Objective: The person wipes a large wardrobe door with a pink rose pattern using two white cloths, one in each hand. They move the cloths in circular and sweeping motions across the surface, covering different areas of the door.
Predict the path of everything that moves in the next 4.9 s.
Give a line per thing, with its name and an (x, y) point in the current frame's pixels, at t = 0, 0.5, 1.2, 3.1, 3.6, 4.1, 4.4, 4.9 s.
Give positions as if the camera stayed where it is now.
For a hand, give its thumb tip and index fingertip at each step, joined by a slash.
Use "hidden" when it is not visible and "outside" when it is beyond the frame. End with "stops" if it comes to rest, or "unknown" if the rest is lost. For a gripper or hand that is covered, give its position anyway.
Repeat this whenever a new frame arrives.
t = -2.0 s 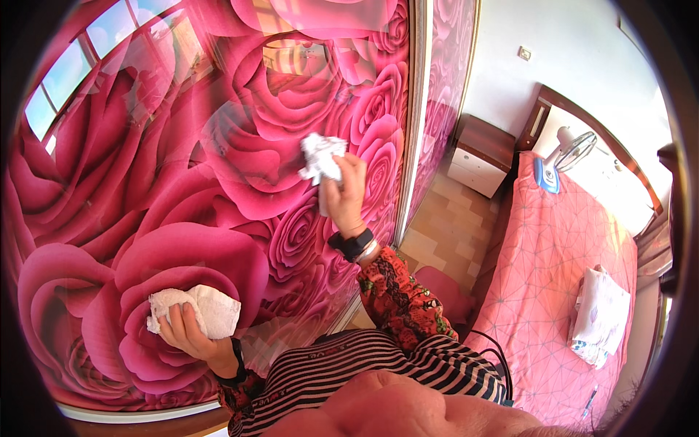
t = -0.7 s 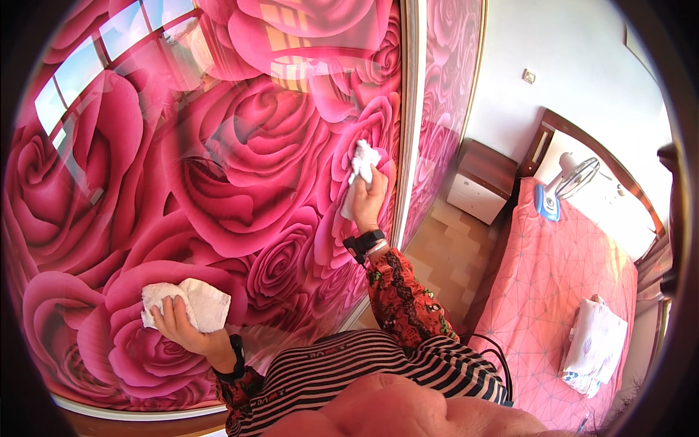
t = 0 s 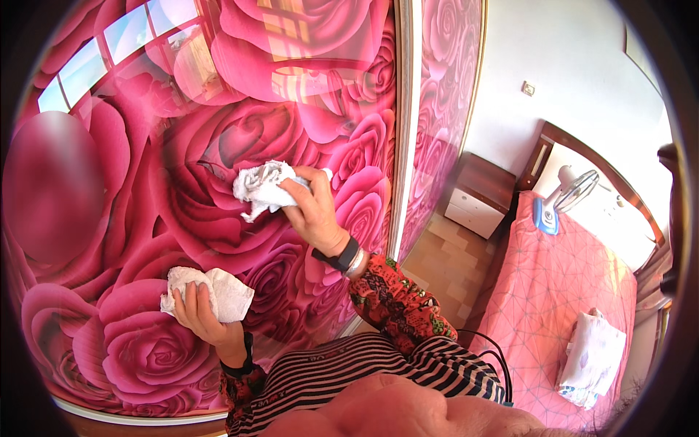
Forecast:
crumpled white cloth: (269, 186) (373, 166) (292, 126) (363, 174) (248, 227) (317, 178) (211, 249) (259, 222)
folded off-white cloth: (209, 294) (206, 293) (213, 284) (211, 305) (181, 335) (142, 369) (146, 366) (151, 368)
left hand: (221, 292)/(200, 286) (215, 292)/(196, 283) (226, 280)/(203, 276) (221, 303)/(204, 295) (193, 333)/(172, 329) (153, 361)/(130, 363) (158, 361)/(135, 362) (163, 362)/(140, 364)
right hand: (287, 200)/(285, 178) (369, 177)/(376, 163) (314, 145)/(313, 119) (358, 187)/(368, 173) (267, 237)/(261, 222) (312, 198)/(320, 175) (232, 263)/(221, 250) (272, 237)/(269, 221)

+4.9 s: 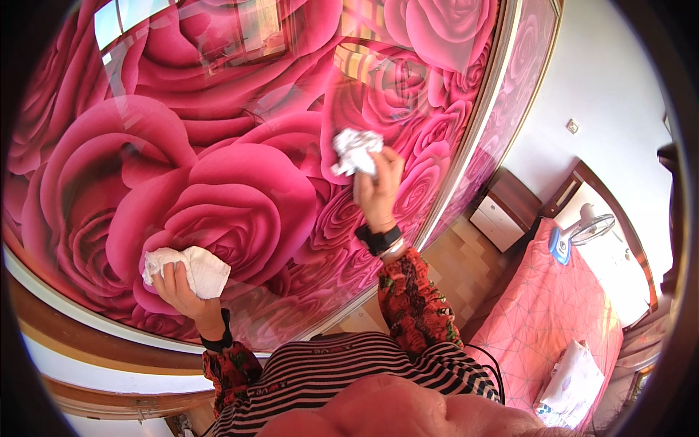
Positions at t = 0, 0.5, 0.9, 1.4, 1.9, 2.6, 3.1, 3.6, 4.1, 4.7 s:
crumpled white cloth: (357, 152) (314, 147) (306, 182) (381, 123) (277, 188) (237, 171) (213, 158) (171, 285) (145, 218) (99, 303)
folded off-white cloth: (188, 270) (187, 269) (186, 271) (186, 271) (187, 317) (185, 380) (161, 393) (170, 389) (172, 403) (159, 406)
left hand: (204, 266)/(177, 262) (199, 269)/(177, 263) (197, 269)/(175, 264) (196, 272)/(176, 266) (193, 318)/(176, 316) (188, 388)/(172, 386) (164, 400)/(150, 401) (173, 395)/(159, 396) (176, 408)/(163, 412) (160, 412)/(144, 406)
right hand: (362, 169)/(370, 152) (327, 171)/(332, 149) (325, 190)/(319, 175) (379, 141)/(389, 121) (296, 194)/(288, 180) (256, 191)/(249, 172) (231, 182)/(222, 160) (192, 281)/(173, 279) (173, 231)/(150, 219) (113, 315)/(98, 299)

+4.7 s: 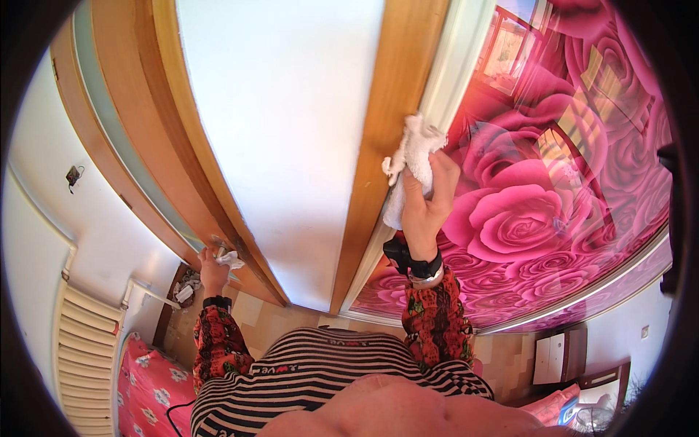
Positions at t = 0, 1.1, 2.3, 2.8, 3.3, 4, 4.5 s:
crumpled white cloth: (414, 155) (400, 167) (345, 181) (342, 92) (328, 203) (359, 231) (362, 262)
folded off-white cloth: (228, 259) (225, 262) (232, 261) (226, 264) (203, 158) (301, 166) outside
wooden door with frosted glass strip: (137, 164) (131, 164) (142, 153) (144, 147) (123, 150) stops
left hand: (223, 264)/(211, 246) (223, 269)/(214, 256) (228, 270)/(219, 255) (223, 271)/(213, 254) (208, 170)/(186, 149) (303, 172)/(317, 156) (314, 16)/outside
right hand: (410, 175)/(424, 154) (396, 184)/(412, 166) (364, 198)/(357, 183) (363, 134)/(352, 111) (344, 227)/(337, 210) (368, 254)/(368, 239) (370, 280)/(369, 267)

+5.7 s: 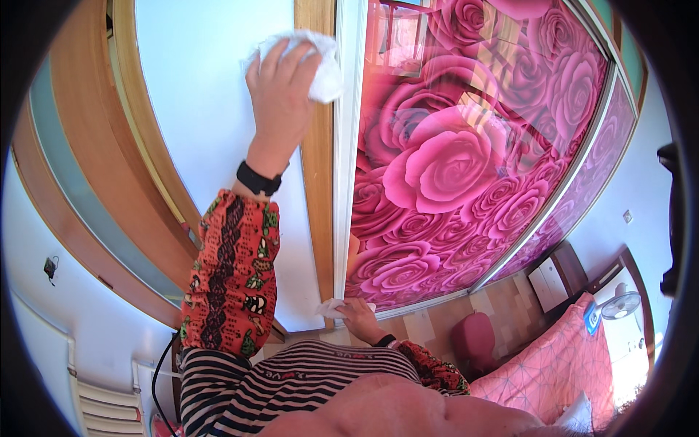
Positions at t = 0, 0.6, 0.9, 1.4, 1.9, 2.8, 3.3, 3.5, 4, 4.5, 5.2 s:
crumpled white cloth: (334, 308) (333, 311) (333, 311) (335, 309) (332, 311) (330, 311) (333, 310) (340, 301) (365, 255) (373, 171) (349, 227)
folded off-white cloth: (306, 63) (305, 222) (272, 119) (279, 188) (237, 174) (257, 235) (278, 144) (285, 190) (288, 230) (299, 177) (300, 191)
left hand: (301, 88)/(316, 63) (306, 227)/(308, 221) (256, 130)/(265, 112) (275, 202)/(277, 194) (232, 187)/(231, 168) (259, 242)/(254, 230) (275, 154)/(272, 139) (292, 198)/(289, 188) (291, 234)/(285, 223) (307, 181)/(298, 166) (314, 189)/(302, 175)
right hand: (344, 317)/(338, 309) (345, 320)/(338, 311) (345, 320)/(338, 310) (346, 319)/(339, 309) (344, 321)/(336, 312) (341, 321)/(334, 311) (345, 319)/(338, 309) (352, 310)/(346, 300) (376, 270)/(373, 256) (380, 190)/(380, 172) (353, 238)/(351, 228)

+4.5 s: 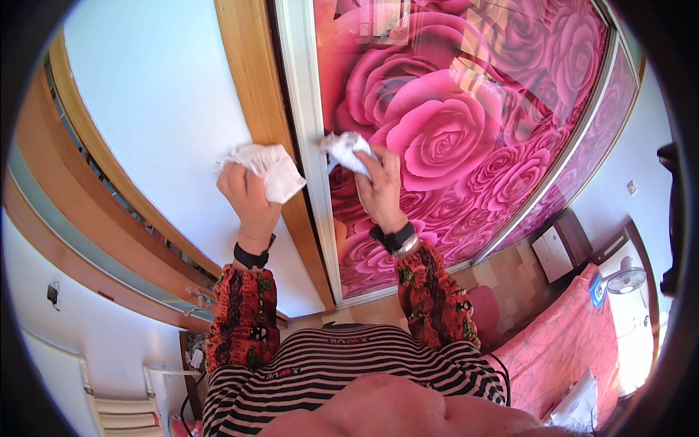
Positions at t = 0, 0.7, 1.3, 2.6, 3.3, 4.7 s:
crumpled white cloth: (349, 152) (333, 213) (370, 117) (425, 159) (443, 177) (442, 196)
folded off-white cloth: (265, 170) (269, 185) (270, 186) (270, 189) (265, 190) (263, 188)
left hand: (276, 172)/(262, 159) (285, 181)/(268, 168) (284, 178)/(267, 171) (283, 182)/(264, 178) (282, 186)/(254, 178) (271, 181)/(252, 179)
right hand: (360, 173)/(358, 153) (339, 223)/(336, 213) (384, 132)/(385, 115) (416, 170)/(433, 160) (435, 185)/(449, 177) (438, 193)/(446, 194)

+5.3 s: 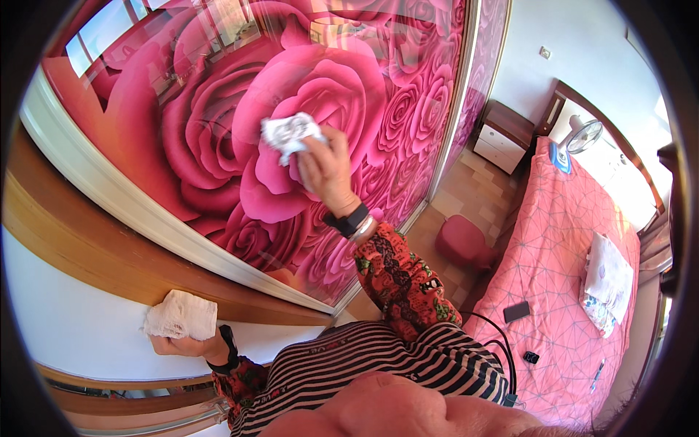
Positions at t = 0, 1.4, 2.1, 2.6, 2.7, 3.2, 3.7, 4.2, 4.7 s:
crumpled white cloth: (291, 134) (381, 134) (329, 96) (395, 133) (398, 143) (345, 88) (397, 115) (377, 115) (374, 96)
folded off-white cloth: (181, 316) (181, 324) (214, 279) (225, 228) (224, 228) (223, 229) (227, 226) (231, 224) (244, 209)
left hand: (183, 303)/(161, 315) (176, 308)/(159, 327) (213, 265)/(192, 272) (229, 218)/(213, 221) (228, 217)/(212, 221) (226, 219)/(210, 223) (231, 215)/(214, 221) (237, 213)/(222, 220) (247, 201)/(233, 202)
right hand: (304, 154)/(306, 138) (377, 143)/(386, 134) (337, 117)/(343, 100) (392, 138)/(400, 131) (395, 143)/(401, 139) (351, 113)/(359, 96) (393, 122)/(402, 114) (372, 126)/(383, 116) (374, 111)/(382, 97)

